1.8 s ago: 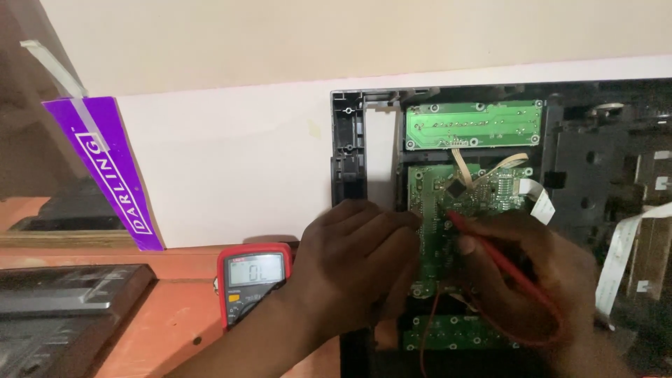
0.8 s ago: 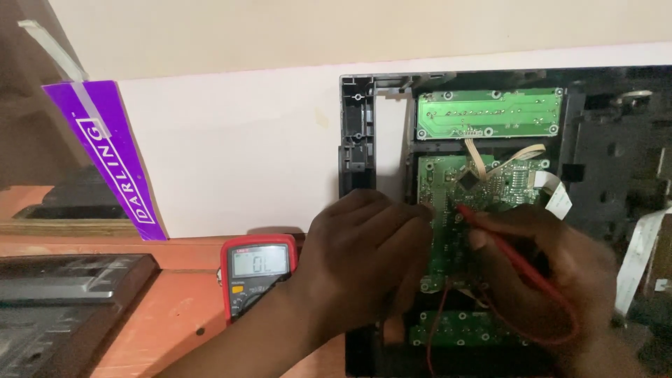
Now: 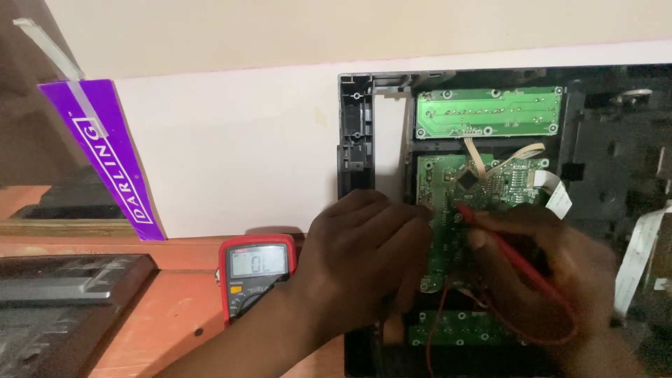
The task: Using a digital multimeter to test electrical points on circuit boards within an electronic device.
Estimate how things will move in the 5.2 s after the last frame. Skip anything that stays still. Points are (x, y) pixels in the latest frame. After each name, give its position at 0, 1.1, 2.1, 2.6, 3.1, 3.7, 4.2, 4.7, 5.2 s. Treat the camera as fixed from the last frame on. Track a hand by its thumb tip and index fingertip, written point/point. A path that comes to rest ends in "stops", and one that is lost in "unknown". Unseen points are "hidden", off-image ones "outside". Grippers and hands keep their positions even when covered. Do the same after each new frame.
left hand: (388, 259)/(408, 264) (395, 247)/(414, 257) (391, 263)/(414, 262) (390, 253)/(414, 258) (392, 258)/(409, 262) (392, 254)/(410, 263) (404, 244)/(419, 253) (400, 247)/(415, 259) (401, 257)/(415, 260)

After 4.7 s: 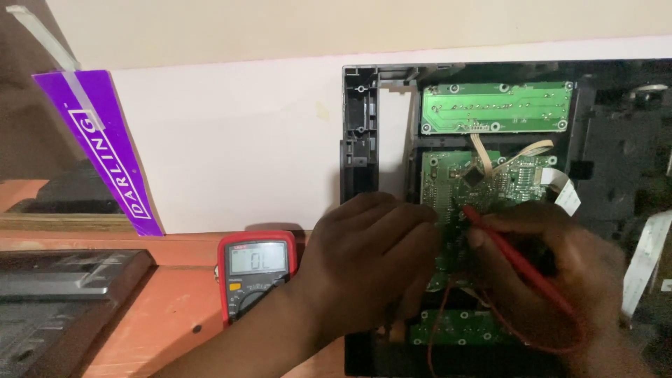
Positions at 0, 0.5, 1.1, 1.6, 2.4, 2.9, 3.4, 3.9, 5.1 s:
left hand: (405, 247)/(421, 259) (406, 257)/(420, 260) (411, 250)/(421, 263) (406, 251)/(420, 260) (403, 259)/(419, 263) (416, 249)/(422, 256) (399, 268)/(414, 272) (404, 261)/(416, 269) (400, 282)/(415, 270)

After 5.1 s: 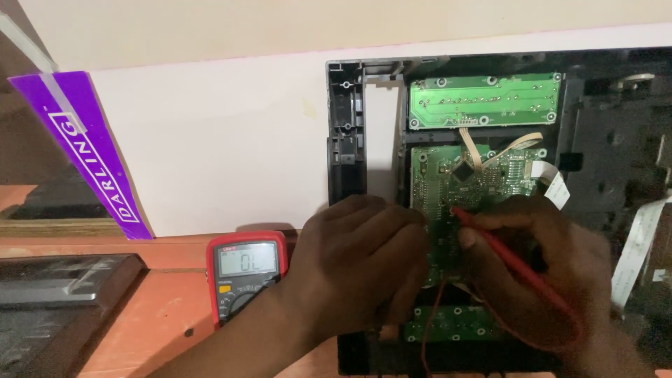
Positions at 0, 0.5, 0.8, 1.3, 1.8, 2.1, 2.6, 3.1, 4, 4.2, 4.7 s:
left hand: (390, 280)/(403, 268) (388, 265)/(404, 267) (379, 272)/(394, 274) (387, 279)/(397, 275) (392, 269)/(400, 273) (396, 270)/(404, 272) (386, 279)/(399, 278) (407, 302)/(400, 276) (379, 264)/(397, 279) (386, 254)/(402, 274) (399, 247)/(399, 270)
right hand: (470, 237)/(481, 220) (472, 237)/(484, 225) (469, 238)/(481, 224) (468, 241)/(479, 223) (471, 239)/(484, 224) (472, 241)/(481, 225) (469, 240)/(480, 222) (471, 243)/(477, 229) (466, 246)/(476, 233) (465, 246)/(476, 234) (469, 241)/(471, 219)

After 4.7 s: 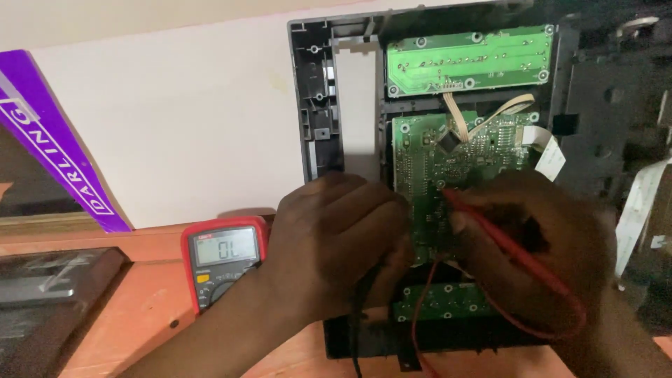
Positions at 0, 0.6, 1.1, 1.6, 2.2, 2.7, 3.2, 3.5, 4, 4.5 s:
left hand: (378, 232)/(377, 257) (371, 263)/(371, 275) (359, 264)/(372, 272) (372, 268)/(373, 264) (377, 251)/(377, 261) (367, 254)/(373, 271) (373, 265)/(375, 272) (372, 266)/(374, 270) (377, 262)/(374, 266) (366, 269)/(369, 267)
right hand: (457, 221)/(460, 197) (454, 220)/(458, 203) (453, 222)/(456, 207) (457, 221)/(467, 200) (454, 225)/(462, 202) (452, 227)/(455, 209) (455, 225)/(462, 205) (451, 225)/(462, 208) (452, 224)/(460, 207) (453, 226)/(460, 215)

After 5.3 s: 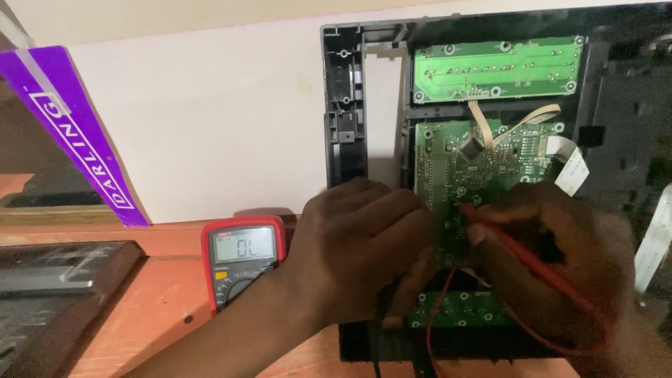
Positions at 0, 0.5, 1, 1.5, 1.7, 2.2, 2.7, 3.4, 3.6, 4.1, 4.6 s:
left hand: (405, 270)/(401, 269) (397, 256)/(403, 260) (386, 269)/(402, 275) (390, 281)/(398, 277) (396, 281)/(399, 270) (384, 274)/(400, 278) (403, 255)/(404, 264) (395, 270)/(402, 273) (405, 251)/(402, 257) (396, 267)/(397, 270) (396, 253)/(400, 266)

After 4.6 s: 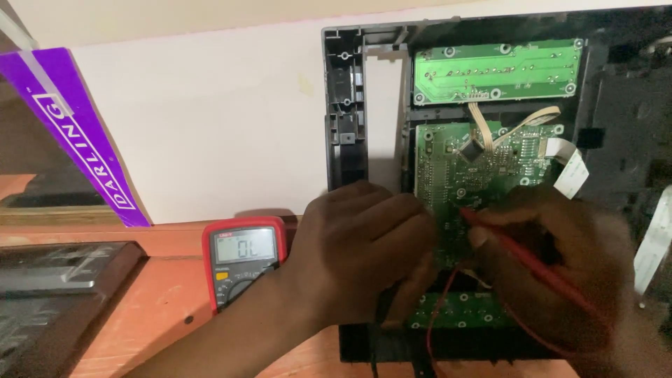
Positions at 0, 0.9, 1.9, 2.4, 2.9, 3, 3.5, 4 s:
left hand: (396, 254)/(400, 267) (409, 267)/(402, 270) (405, 248)/(401, 260) (418, 237)/(404, 255) (418, 261)/(401, 264) (416, 256)/(398, 265) (396, 279)/(399, 271) (404, 259)/(396, 268)

